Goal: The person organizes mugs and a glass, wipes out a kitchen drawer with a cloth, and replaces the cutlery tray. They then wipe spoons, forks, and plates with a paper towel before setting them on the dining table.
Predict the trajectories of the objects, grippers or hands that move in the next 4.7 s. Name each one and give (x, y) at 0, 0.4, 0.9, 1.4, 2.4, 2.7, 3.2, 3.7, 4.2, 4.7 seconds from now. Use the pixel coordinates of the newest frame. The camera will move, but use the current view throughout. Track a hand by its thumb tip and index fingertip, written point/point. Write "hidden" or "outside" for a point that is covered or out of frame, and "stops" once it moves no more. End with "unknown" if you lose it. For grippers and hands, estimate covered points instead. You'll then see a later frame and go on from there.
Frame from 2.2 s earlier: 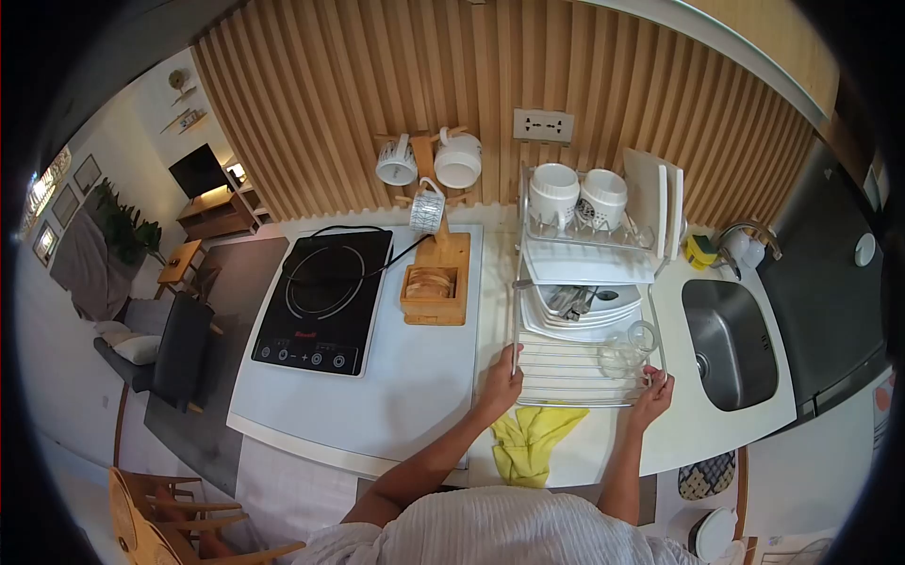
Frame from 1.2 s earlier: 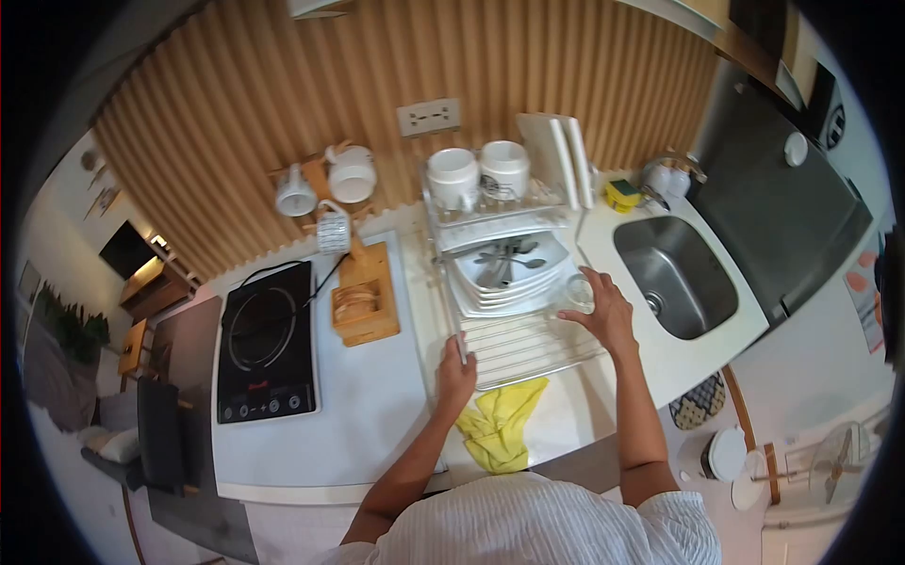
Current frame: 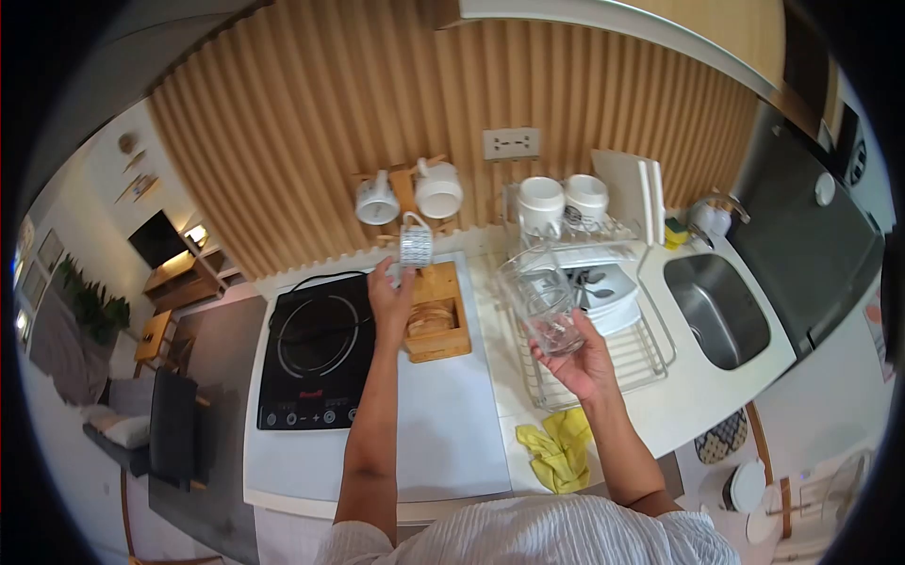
clear drinking glass: (543, 304) (643, 349) (616, 354) stops
white mug with black emblem: (585, 201) (585, 201) (589, 194) (588, 190) (511, 290) (463, 287) (472, 246) (469, 240) (460, 250) (451, 254)
left hand: (411, 267)/(394, 256) (494, 245)/(489, 226) (605, 211)/(576, 168) (608, 197)/(576, 165) (525, 315)/(483, 272) (475, 318)/(455, 282) (430, 261)/(379, 248) (431, 253)/(401, 244) (429, 255)/(408, 252) (425, 261)/(407, 256)
right hand: (574, 311)/(556, 308) (632, 355)/(660, 326) (617, 360)/(629, 323) (614, 363)/(627, 321) (565, 303)/(537, 301) (475, 272)/(460, 274) (480, 225)/(469, 231) (479, 219)/(470, 228) (471, 227)/(458, 238) (465, 233)/(447, 242)

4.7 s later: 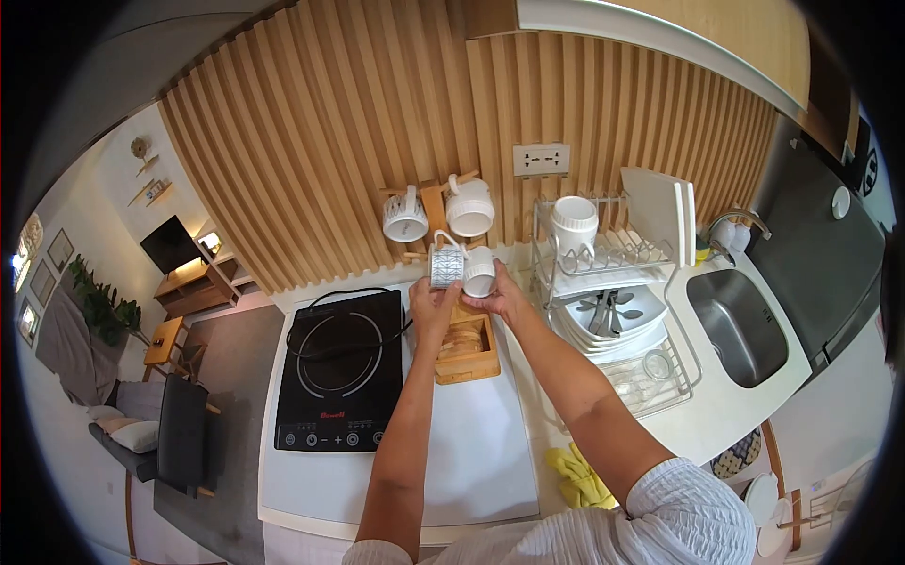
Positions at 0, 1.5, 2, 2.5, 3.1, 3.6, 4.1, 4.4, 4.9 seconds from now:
white ribbed mug: (574, 225) (404, 334) (381, 345) (387, 301) (376, 281) (404, 276) (417, 281) stops
left hand: (455, 281)/(435, 275) (371, 316)/(399, 306) (364, 335)/(379, 325) (375, 294)/(384, 285) (357, 281)/(380, 263) (388, 273)/(406, 260) (408, 277)/(420, 269) (410, 294)/(427, 295) (404, 314)/(399, 311)
right hand: (493, 251)/(474, 260) (405, 363)/(406, 321) (433, 365)/(428, 323) (457, 360)/(453, 323) stops

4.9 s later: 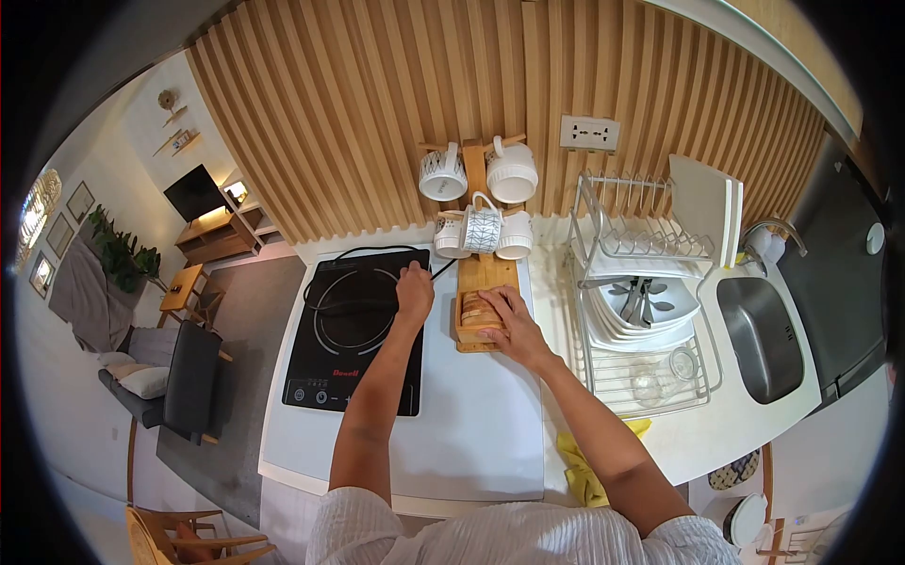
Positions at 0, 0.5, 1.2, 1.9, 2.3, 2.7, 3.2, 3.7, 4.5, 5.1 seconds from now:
clear drinking glass: (665, 374) (665, 374) (665, 374) (665, 374) (666, 375) (687, 369) (519, 412) (470, 375) stops
black power cord: (382, 299) (372, 249) (362, 248) (352, 262) stops
left hand: (431, 276)/(426, 272) (401, 249)/(398, 250) (387, 244)/(385, 244) (417, 287)/(402, 271) (445, 292)/(436, 270) (539, 415)/(532, 379) (550, 437)/(520, 394) (504, 395)/(462, 364) (499, 382)/(459, 358) (614, 337)/(624, 320)
right hand: (483, 329)/(486, 291) (484, 329)/(485, 289) (485, 330)/(487, 290) (569, 369)/(569, 347) (663, 388)/(683, 349) (713, 378)/(717, 362) (567, 416)/(536, 417) (569, 438)/(565, 424) (623, 277)/(638, 282) (641, 279)/(641, 282)

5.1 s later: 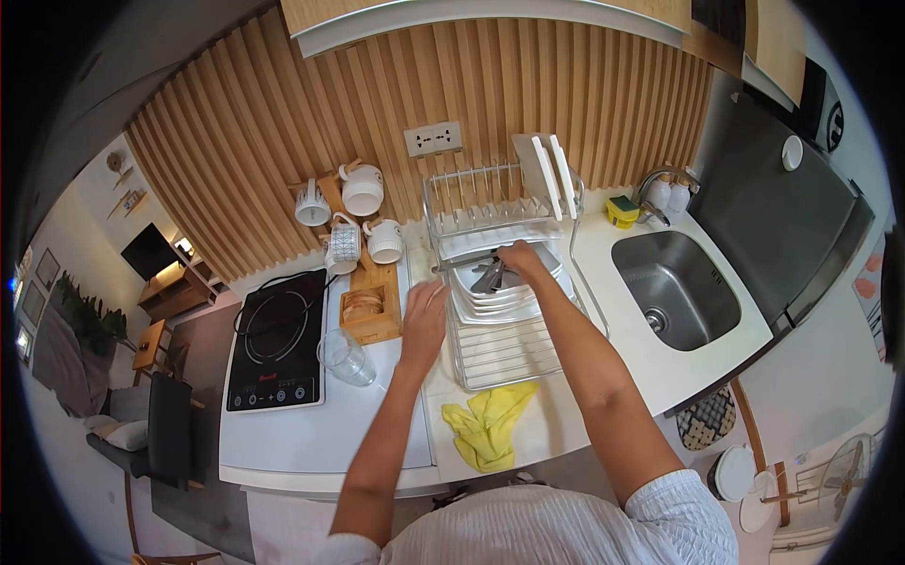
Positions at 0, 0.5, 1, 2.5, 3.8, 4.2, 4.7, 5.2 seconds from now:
silver table knives: (493, 268) (555, 300) (495, 337) (371, 526) outside outside outside (419, 551)
deep drawer with metal rim: hidden hidden hidden (343, 515) (345, 560) (349, 556) outside outside
shallow white cutlery drawer: hidden hidden hidden (314, 509) (314, 509) (341, 489) (346, 496) (336, 518)
left hand: (442, 304)/(447, 287) (450, 275)/(452, 267) (466, 414)/(467, 397) (347, 537)/(335, 521) outside (358, 483)/(355, 475) (363, 497)/(359, 482) (370, 540)/(373, 533)
right hand: (500, 253)/(505, 257) (557, 302)/(554, 317) (482, 352)/(464, 361) (399, 535)/(385, 521) outside outside outside (429, 563)/(432, 556)

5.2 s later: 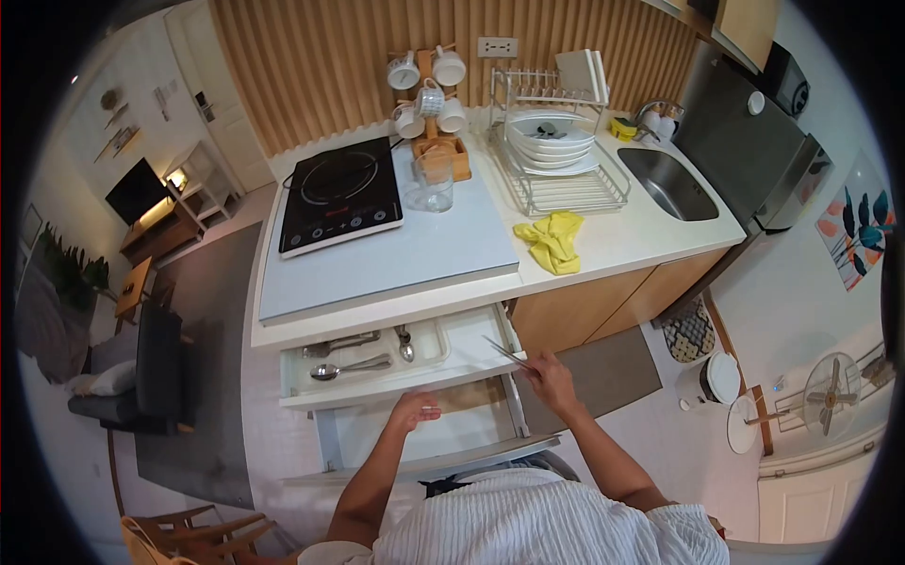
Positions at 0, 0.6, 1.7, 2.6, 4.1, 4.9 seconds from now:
silver table knives: (512, 357) (484, 363) (488, 393) (492, 425) (613, 235) (601, 223)
shallow white cutlery drawer: (402, 360) (392, 370) (398, 374) (402, 388) stops
clear plastic cutlery tray: (368, 353) (368, 353) (368, 353) (368, 353) (368, 353) (384, 391)
left hand: (428, 395)/(429, 389) (400, 403)/(393, 391) (399, 417)/(400, 412) (423, 446)/(403, 454) (461, 409)/(447, 400) (424, 428)/(416, 434)
right hand: (524, 369)/(524, 362) (498, 379)/(495, 368) (503, 396)/(496, 388) (497, 437)/(511, 423) (618, 240)/(606, 224) (538, 257)/(536, 242)

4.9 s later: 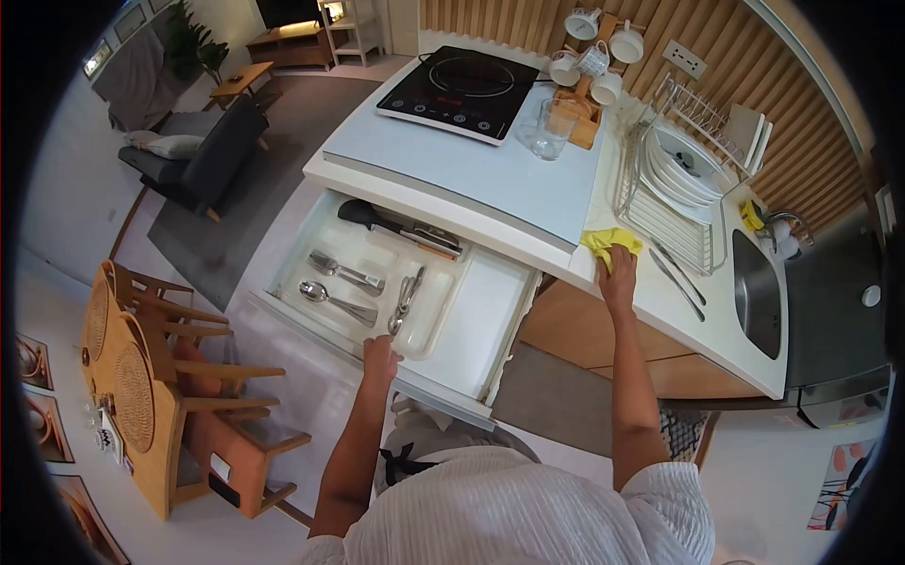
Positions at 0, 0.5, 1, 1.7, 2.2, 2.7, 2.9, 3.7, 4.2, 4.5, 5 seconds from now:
yellow cloth: (611, 246) (497, 269) (486, 367) (503, 388) (495, 310) (456, 235) (397, 204) (380, 304) (449, 190) (382, 174) (350, 221)
clear plastic cutlery tray: (379, 277) (376, 276) (372, 272) (364, 279) (333, 300) (254, 375) (249, 388) (244, 381) stops
left hand: (391, 333)/(382, 334) (391, 335)/(382, 331) (392, 318)/(388, 318) (379, 329)/(373, 315) (327, 385)/(325, 365) (267, 468)/(255, 432) (272, 486)/(260, 459) (260, 467)/(249, 438) (266, 466)/(252, 441) stops
right hand: (598, 260)/(606, 245) (474, 285)/(483, 259) (474, 372)/(474, 356) (487, 397)/(477, 374) (480, 321)/(491, 290) (443, 206)/(454, 198) (380, 184)/(391, 176) (388, 321)/(361, 319) (421, 194)/(437, 182) (380, 182)/(372, 174) (354, 240)/(344, 231)

